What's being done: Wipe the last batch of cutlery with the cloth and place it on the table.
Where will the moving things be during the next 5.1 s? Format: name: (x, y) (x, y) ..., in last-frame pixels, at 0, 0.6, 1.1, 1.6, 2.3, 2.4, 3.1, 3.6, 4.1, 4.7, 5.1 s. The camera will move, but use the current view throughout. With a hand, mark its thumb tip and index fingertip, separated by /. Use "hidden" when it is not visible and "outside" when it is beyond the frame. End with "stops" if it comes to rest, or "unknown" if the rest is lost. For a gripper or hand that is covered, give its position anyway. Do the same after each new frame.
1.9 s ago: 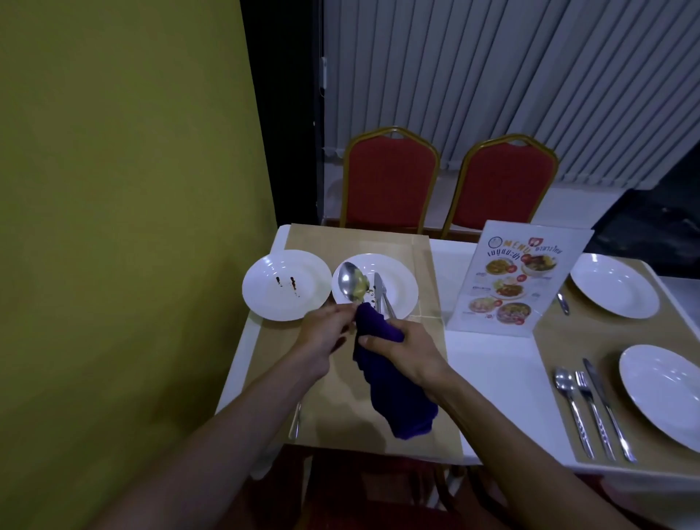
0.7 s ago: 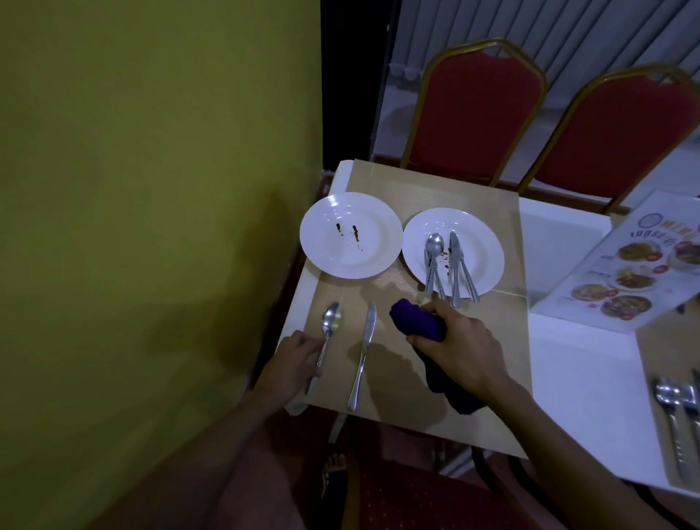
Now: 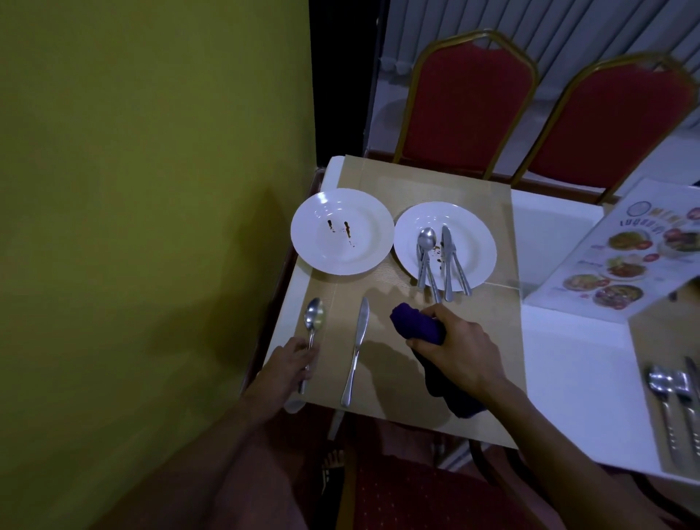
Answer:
purple cloth: (437, 361) (470, 337) (514, 323) (511, 331) (519, 356) (522, 358) (535, 319) (567, 338) (564, 328) (562, 383) (538, 384)
metal fork: (431, 275) (431, 275) (431, 275) (431, 275) (445, 280) (451, 280) (529, 357) (548, 378) (555, 372) (554, 307) (508, 290)
left hand: (323, 348)/(321, 351) (354, 340)/(367, 325) (434, 262)/(422, 248) (443, 271)/(431, 257) (452, 297)/(447, 297) (459, 301)/(457, 299) (486, 352)/(511, 374) (511, 366)/(525, 380) (506, 369)/(523, 384) (499, 305)/(504, 297) (482, 269)/(480, 277)
right hand: (409, 339)/(418, 316) (457, 318)/(463, 297) (505, 302)/(513, 282) (501, 311)/(506, 291) (506, 333)/(510, 311) (508, 336)/(513, 312) (531, 348)/(518, 299) (553, 357)/(543, 303) (569, 322)/(555, 276) (533, 316)/(524, 323) (499, 332)/(501, 337)

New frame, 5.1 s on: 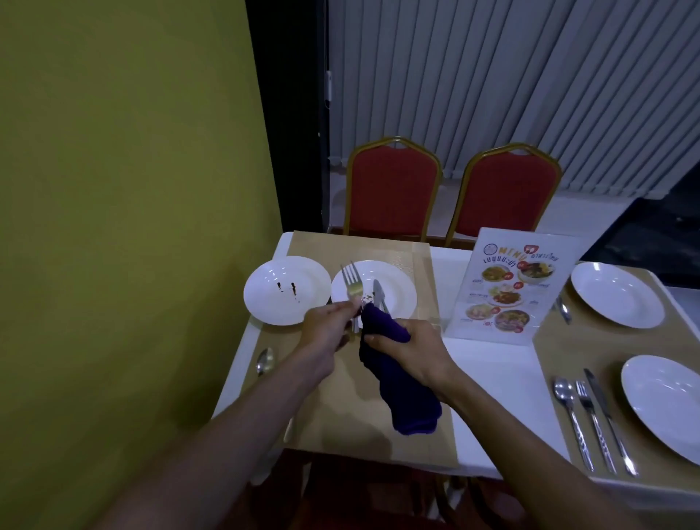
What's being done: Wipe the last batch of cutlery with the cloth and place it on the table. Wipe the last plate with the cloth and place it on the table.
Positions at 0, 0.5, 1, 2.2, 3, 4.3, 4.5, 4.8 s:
purple cloth: (399, 374) (377, 378) (361, 383) (369, 374) (365, 374) (364, 361) (337, 316) (317, 291)
metal fork: (359, 303) (276, 373) (277, 389) (283, 382) (281, 386) (282, 397) stops
left hand: (358, 295)/(359, 302) (274, 367)/(282, 367) (280, 399)/(278, 379) (299, 421)/(300, 372) (283, 426)/(294, 371) (278, 300)/(278, 295) (269, 316)/(272, 302) (268, 323)/(281, 297)
right hand: (367, 337)/(373, 343) (347, 350)/(354, 350) (335, 354)/(345, 358) (347, 347)/(355, 348) (342, 346)/(351, 345) (349, 339)/(357, 320) (327, 300)/(323, 282) (301, 305)/(301, 278)

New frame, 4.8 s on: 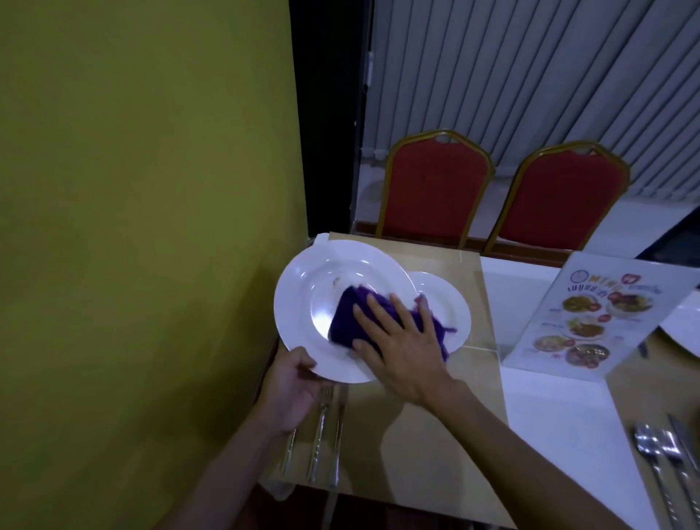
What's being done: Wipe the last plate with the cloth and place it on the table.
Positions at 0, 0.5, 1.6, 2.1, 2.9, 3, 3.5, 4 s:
purple cloth: (377, 322) (443, 394) (451, 364) (500, 457) (500, 404) (524, 396) (526, 404) (502, 403)
white plate: (347, 310) (422, 353) (510, 418) (465, 359) (497, 458) (479, 460) (420, 438) (422, 427)
left hand: (321, 361)/(333, 326) (378, 412)/(395, 376) (430, 450)/(445, 409) (416, 383)/(430, 366) (407, 390)/(436, 396) (396, 411)/(410, 411) (372, 431)/(374, 432) (376, 415)/(377, 419)
right hand: (359, 340)/(357, 304) (430, 412)/(419, 385) (456, 376)/(425, 332) (517, 514)/(465, 452) (488, 404)/(468, 352) (518, 391)/(500, 340) (527, 382)/(512, 354) (498, 382)/(483, 356)

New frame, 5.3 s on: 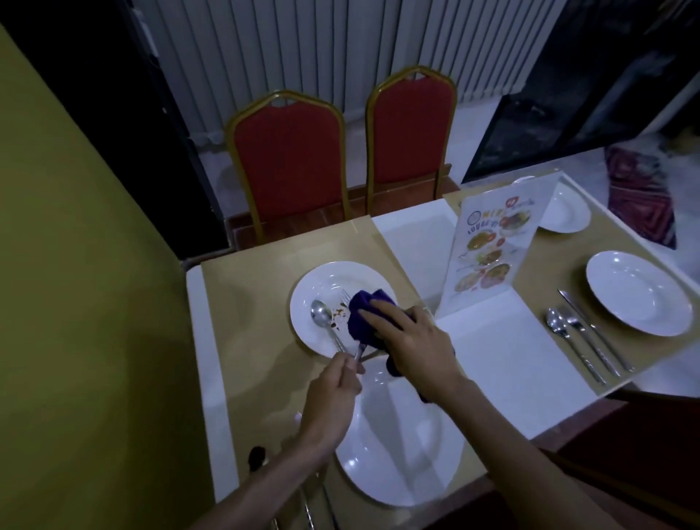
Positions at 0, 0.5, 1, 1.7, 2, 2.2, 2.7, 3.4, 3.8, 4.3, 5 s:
purple cloth: (377, 326) (463, 347) (435, 421) (446, 499) (406, 434) (392, 414) (317, 362) (311, 321) (314, 316) (357, 319) (367, 329)
metal table knife: (362, 346) (417, 408) outside (393, 489) (377, 450) (360, 417) (250, 262) (242, 327) (254, 309) stops
metal spoon: (329, 326) (329, 326) (329, 326) (329, 326) (329, 326) (329, 326) (329, 326) (329, 326) (329, 326) (329, 326) (345, 350)
left hand: (352, 358)/(367, 371) (358, 409)/(379, 432) (384, 462)/(407, 478) (373, 453)/(395, 473) (366, 425)/(382, 438) (307, 314)/(322, 313) (240, 226)/(251, 226) (259, 338)/(270, 320) (269, 319)/(261, 281) (289, 296)/(279, 269) (340, 353)/(354, 368)
right hand: (398, 357)/(365, 309) (462, 306)/(447, 278) (440, 431)/(398, 389) (397, 431)/(392, 397) (361, 396)/(363, 368) (348, 367)/(350, 354) (288, 339)/(293, 321) (295, 300)/(302, 285) (298, 296)/(304, 282) (350, 294)/(353, 283) (375, 355)/(354, 323)

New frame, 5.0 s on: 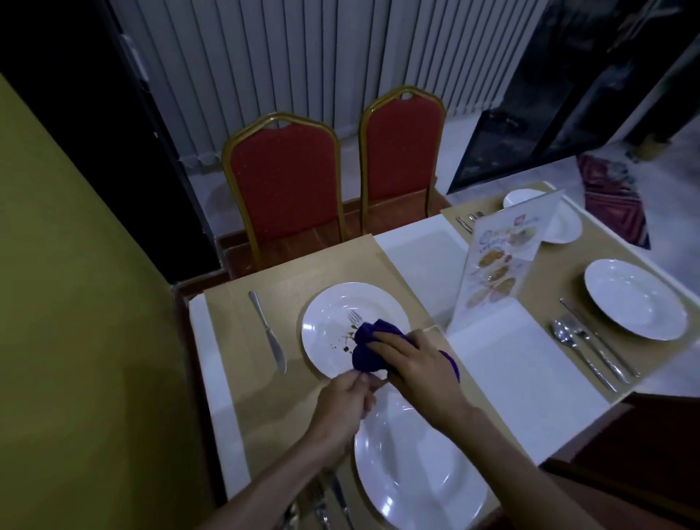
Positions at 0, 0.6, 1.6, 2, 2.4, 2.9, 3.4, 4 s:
purple cloth: (388, 350) (467, 376) (484, 408) (523, 446) (479, 450) (392, 444) (338, 364) (328, 343)
metal spoon: (370, 373) (420, 383) (444, 431) (452, 398) (426, 376) (327, 346) (257, 336) (243, 358)
left hand: (364, 376)/(380, 391) (404, 386)/(416, 396) (436, 425)/(450, 442) (441, 418)/(474, 459) (403, 384)/(405, 373) (322, 336)/(336, 343) (255, 342)/(255, 347) (248, 346)/(241, 321)
right hand: (399, 376)/(376, 345) (476, 383)/(456, 338) (480, 412)/(450, 361) (488, 396)/(470, 376) (428, 382)/(431, 388) (342, 403)/(350, 399) (314, 336)/(330, 346) (303, 316)/(310, 309)

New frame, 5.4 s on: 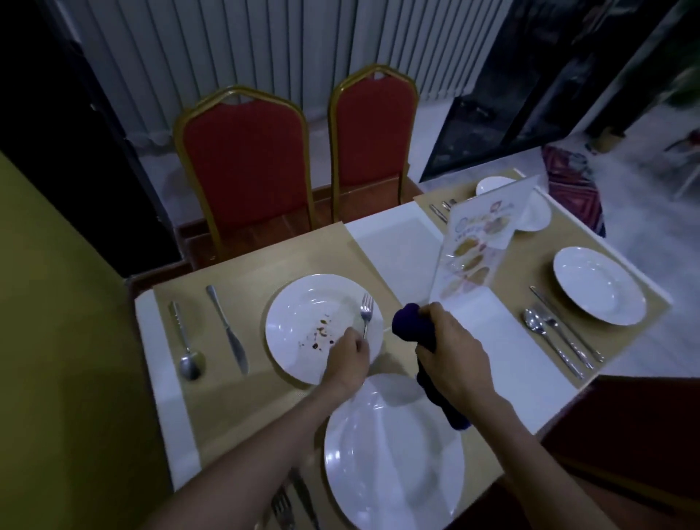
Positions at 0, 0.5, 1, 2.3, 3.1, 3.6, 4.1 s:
purple cloth: (427, 361) (452, 361) (502, 408) outside (325, 356) (300, 334) (296, 333)
metal fork: (364, 328) (411, 390) (452, 454) (426, 407) (201, 327) (206, 340) (204, 337)
left hand: (363, 339)/(368, 349) (393, 402)/(420, 420) (450, 458)/(477, 480) (396, 366)/(402, 376) (224, 359)/(225, 361) (214, 330)/(218, 317) (193, 333)/(182, 306)
right hand: (428, 344)/(424, 313) (456, 375)/(430, 326) (501, 437)/(480, 378) (444, 489)/(441, 460) (287, 324)/(298, 319) (268, 308)/(278, 291) (265, 309)/(275, 290)

